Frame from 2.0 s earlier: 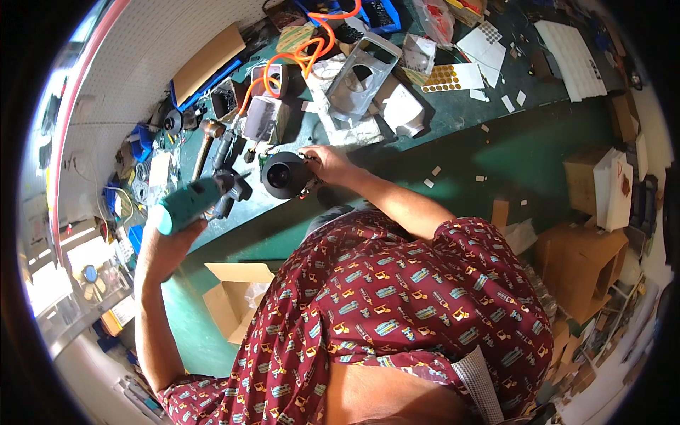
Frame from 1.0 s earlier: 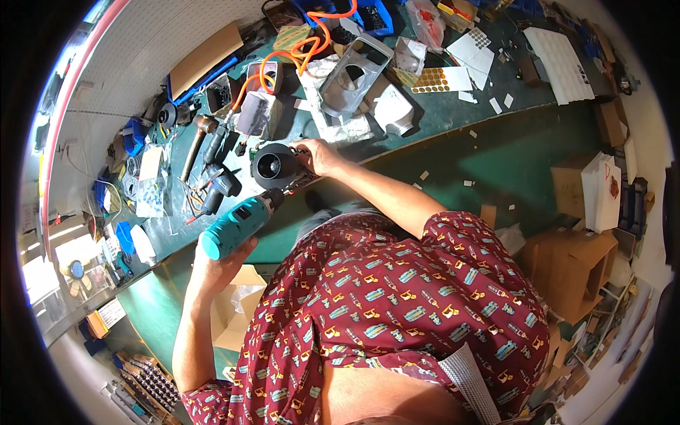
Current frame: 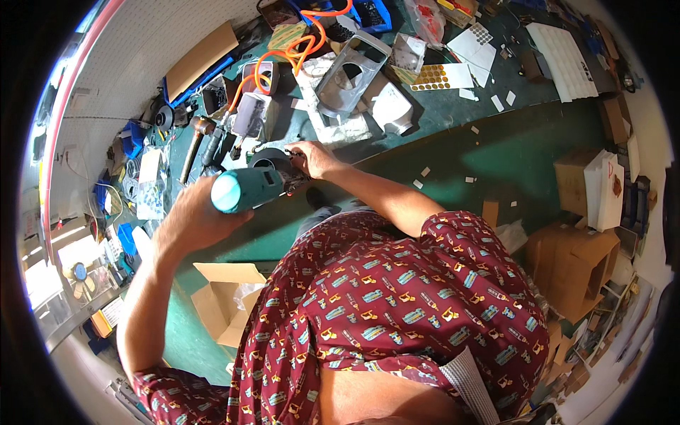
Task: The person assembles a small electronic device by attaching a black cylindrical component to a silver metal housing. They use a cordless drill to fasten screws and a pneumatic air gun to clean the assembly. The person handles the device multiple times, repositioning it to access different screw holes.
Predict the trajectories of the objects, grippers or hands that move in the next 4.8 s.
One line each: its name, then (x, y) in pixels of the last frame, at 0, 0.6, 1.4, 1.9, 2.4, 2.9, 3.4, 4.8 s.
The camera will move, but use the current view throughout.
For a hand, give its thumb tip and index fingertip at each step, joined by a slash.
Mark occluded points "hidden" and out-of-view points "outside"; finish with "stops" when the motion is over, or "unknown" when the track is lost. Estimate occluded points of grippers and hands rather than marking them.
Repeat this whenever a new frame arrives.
teal cordless drill: (246, 189) (245, 191) (175, 221) (200, 209) (201, 210) (196, 218) (197, 226) (225, 189)
device with black cylinder, metal housing and wired circuit board: (278, 167) (272, 171) (315, 161) (328, 161) (326, 160) (322, 166) (325, 165) (324, 176)
left hand: (242, 213)/(235, 187) (243, 217)/(235, 193) (217, 231)/(209, 203) (238, 223)/(234, 201) (241, 221)/(236, 201) (237, 226)/(233, 210) (238, 233)/(231, 217) (244, 193)/(242, 182)
right hand: (291, 161)/(286, 148) (284, 163)/(279, 154) (323, 157)/(313, 145) (331, 157)/(323, 142) (332, 162)/(308, 126) (329, 167)/(297, 145) (335, 165)/(307, 151) (321, 173)/(307, 160)

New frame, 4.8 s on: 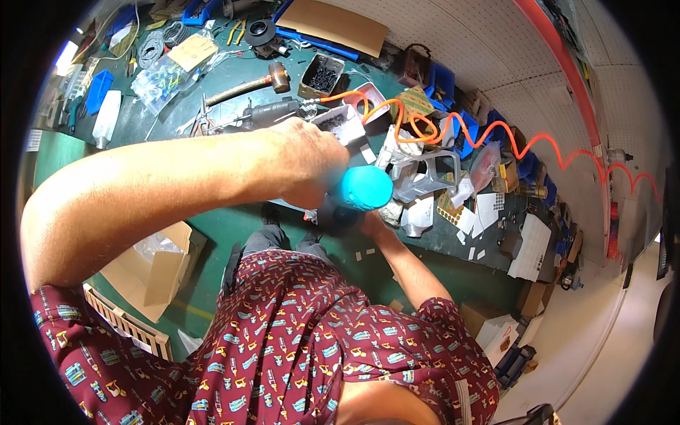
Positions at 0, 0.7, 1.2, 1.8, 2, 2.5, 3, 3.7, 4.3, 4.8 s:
teal cordless drill: (359, 191) (356, 194) (284, 145) (271, 183) (271, 172) (283, 176) stops
device with black cylinder, metal housing and wired circuit board: (335, 219) (332, 217) (331, 197) (332, 201) (324, 198) (309, 187) (319, 192) (317, 190) (318, 197) (347, 208)
left hand: (310, 187)/(309, 175) (312, 190)/(311, 178) (282, 176)/(289, 152) (257, 194)/(260, 170) (251, 185)/(254, 170) (309, 164)/(289, 150) (305, 208)/(358, 183) (340, 179)/(301, 158) (280, 210)/(285, 186) (288, 226)/(294, 217)
right hand: (334, 215)/(332, 196) (336, 217)/(335, 194) (334, 204)/(337, 179) (353, 202)/(352, 193) (340, 200)/(345, 191) (327, 188)/(334, 185) (325, 187)/(330, 185) (326, 184)/(331, 183) (346, 192)/(344, 188) (375, 193)/(365, 188)

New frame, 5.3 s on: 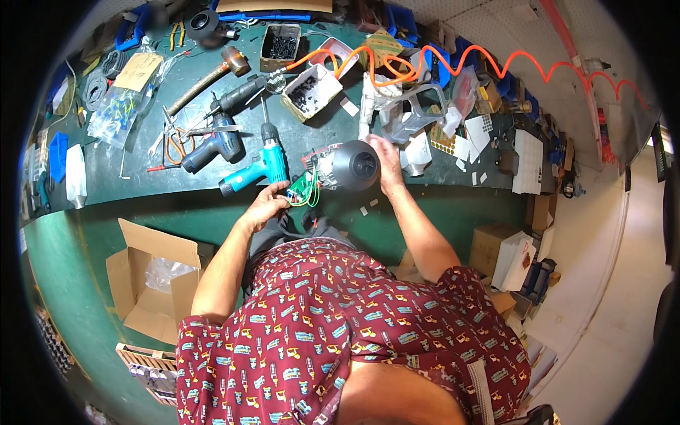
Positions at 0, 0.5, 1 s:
left hand: (287, 204)/(289, 185) (276, 184)/(274, 172) (289, 194)/(280, 162)
right hand: (373, 142)/(371, 136) (279, 177)/(283, 178) (280, 174)/(286, 177)

